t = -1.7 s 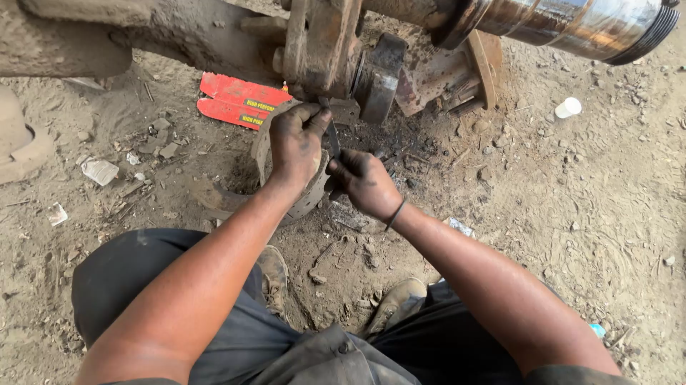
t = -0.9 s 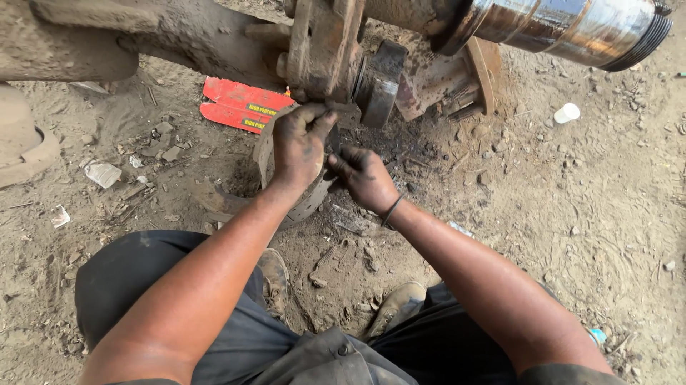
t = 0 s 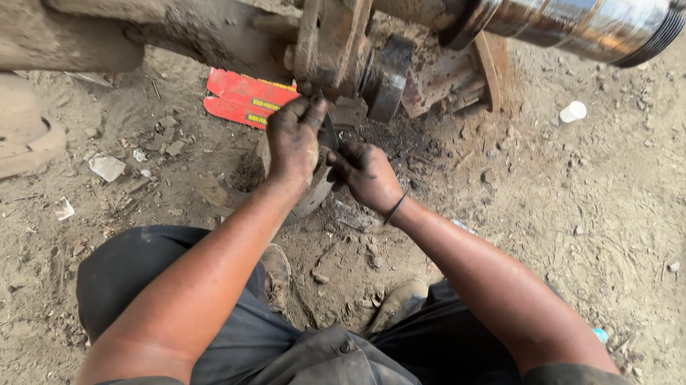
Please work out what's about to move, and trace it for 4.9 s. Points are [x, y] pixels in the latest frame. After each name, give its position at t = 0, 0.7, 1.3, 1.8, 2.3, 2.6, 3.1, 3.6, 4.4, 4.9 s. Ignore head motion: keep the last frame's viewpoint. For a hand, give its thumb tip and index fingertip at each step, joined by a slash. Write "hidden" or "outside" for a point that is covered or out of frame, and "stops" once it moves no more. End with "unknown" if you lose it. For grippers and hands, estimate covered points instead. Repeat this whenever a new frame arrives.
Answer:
flat metal scraper blade: [329, 134] [323, 135] [327, 126] [326, 134] [328, 125] [327, 128] [326, 126] [339, 121] [354, 113] [344, 126]
left hand: [321, 105]/[324, 115] [320, 107]/[323, 111] [319, 104]/[323, 114] [321, 103]/[321, 116] [319, 99]/[323, 111] [317, 101]/[321, 116] [315, 100]/[321, 105] [323, 96]/[335, 100] [329, 97]/[338, 101] [323, 99]/[331, 105]
right hand: [329, 154]/[330, 164] [321, 156]/[320, 168] [326, 146]/[326, 154] [321, 155]/[323, 161] [326, 145]/[334, 158] [323, 149]/[331, 161] [321, 146]/[328, 154] [339, 140]/[342, 142] [366, 135]/[376, 147] [351, 148]/[368, 163]

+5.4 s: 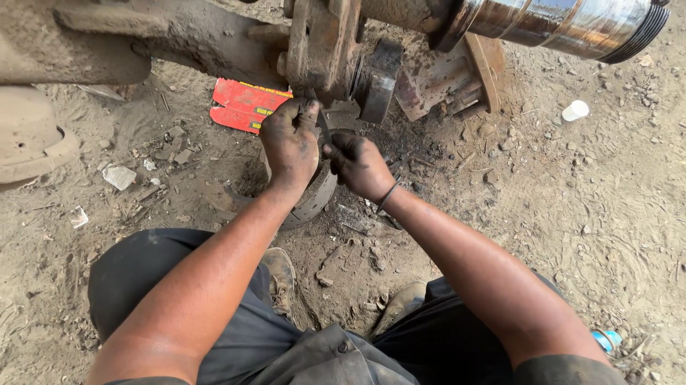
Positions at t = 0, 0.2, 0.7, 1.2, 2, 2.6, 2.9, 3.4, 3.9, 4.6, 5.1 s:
flat metal scraper blade: [324, 126] [321, 127] [321, 121] [322, 115] [336, 112] [325, 103] [313, 107] [318, 114] [320, 115] [316, 107] [313, 112]
left hand: [314, 104]/[314, 123] [313, 102]/[302, 129] [308, 106]/[306, 122] [311, 98]/[305, 110] [325, 76]/[293, 36] [306, 105]/[275, 50] [244, 64]/[237, 27] [260, 28]/[271, 22] [260, 25]/[269, 27] [261, 27]/[266, 27] [257, 26]/[265, 35]
right hand: [324, 147]/[327, 158] [319, 143]/[323, 156] [320, 136]/[324, 149] [321, 131]/[325, 145] [337, 133]/[334, 133] [328, 117]/[328, 120] [317, 122]/[315, 133] [320, 125]/[318, 137] [322, 129]/[322, 127] [319, 121]/[318, 123] [314, 119]/[311, 123]

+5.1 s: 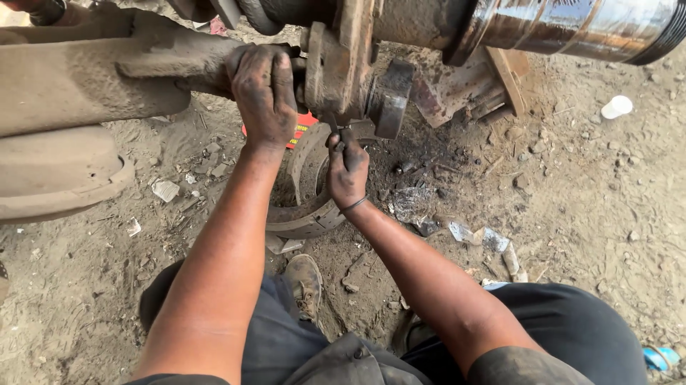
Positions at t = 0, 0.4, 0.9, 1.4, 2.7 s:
flat metal scraper blade: [334, 126] [337, 127] [332, 120] [348, 129] [352, 130]
right hand: [335, 133]/[333, 136] [336, 134]/[332, 139] [334, 134]/[336, 141] [359, 150]/[358, 140] [360, 142]/[361, 140]

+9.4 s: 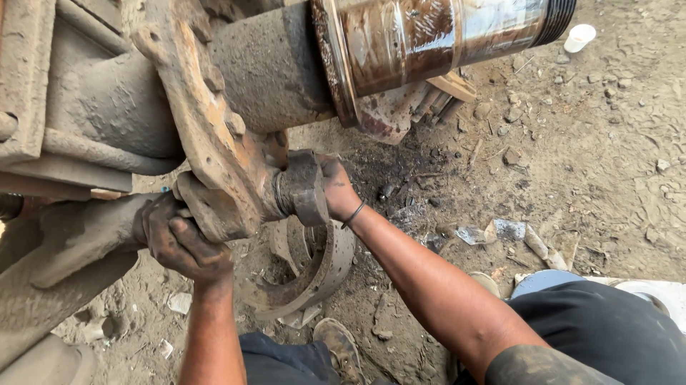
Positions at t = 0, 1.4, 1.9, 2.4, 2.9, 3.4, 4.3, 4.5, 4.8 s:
left hand: [177, 223]/[174, 200] [177, 216]/[189, 196] [180, 214]/[194, 188] [183, 205]/[194, 183] [180, 200]/[193, 182] [179, 198]/[190, 179] stops
right hand: [301, 187]/[305, 170] [304, 187]/[300, 185] [307, 191]/[303, 188] [315, 199]/[315, 204] [299, 219]/[301, 222] [289, 209]/[288, 212] [292, 215]/[290, 223] [289, 210]/[286, 216] [283, 217]/[282, 222]

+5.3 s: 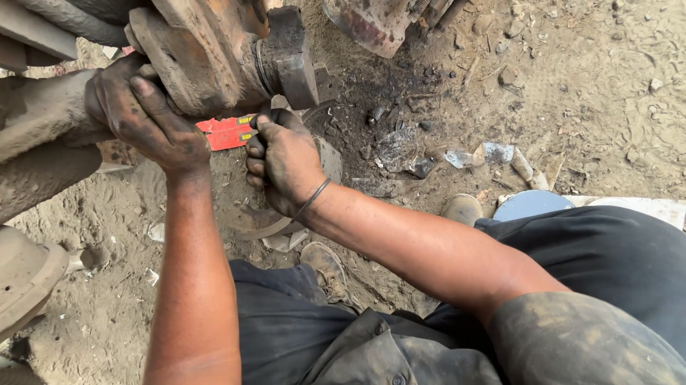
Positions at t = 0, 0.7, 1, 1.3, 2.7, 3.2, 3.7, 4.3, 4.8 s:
flat metal scraper blade: [265, 109] [282, 103] [280, 105] [278, 107] [276, 112] [266, 112] [265, 97] [282, 104] [280, 80]
left hand: [135, 80]/[141, 54] [137, 78]/[145, 54] [135, 77]/[142, 53] [137, 80]/[144, 56] [143, 81]/[160, 65] [146, 76]/[160, 57] [149, 75]/[163, 57] [162, 66]/[165, 47] [161, 63]/[157, 34]
right hand: [262, 124]/[261, 130] [288, 112]/[286, 119] [271, 127]/[264, 133] [278, 121]/[275, 125] [281, 123]/[283, 131] [270, 128]/[275, 134] [267, 110]/[270, 117] [283, 120]/[285, 129] [285, 105]/[287, 113]

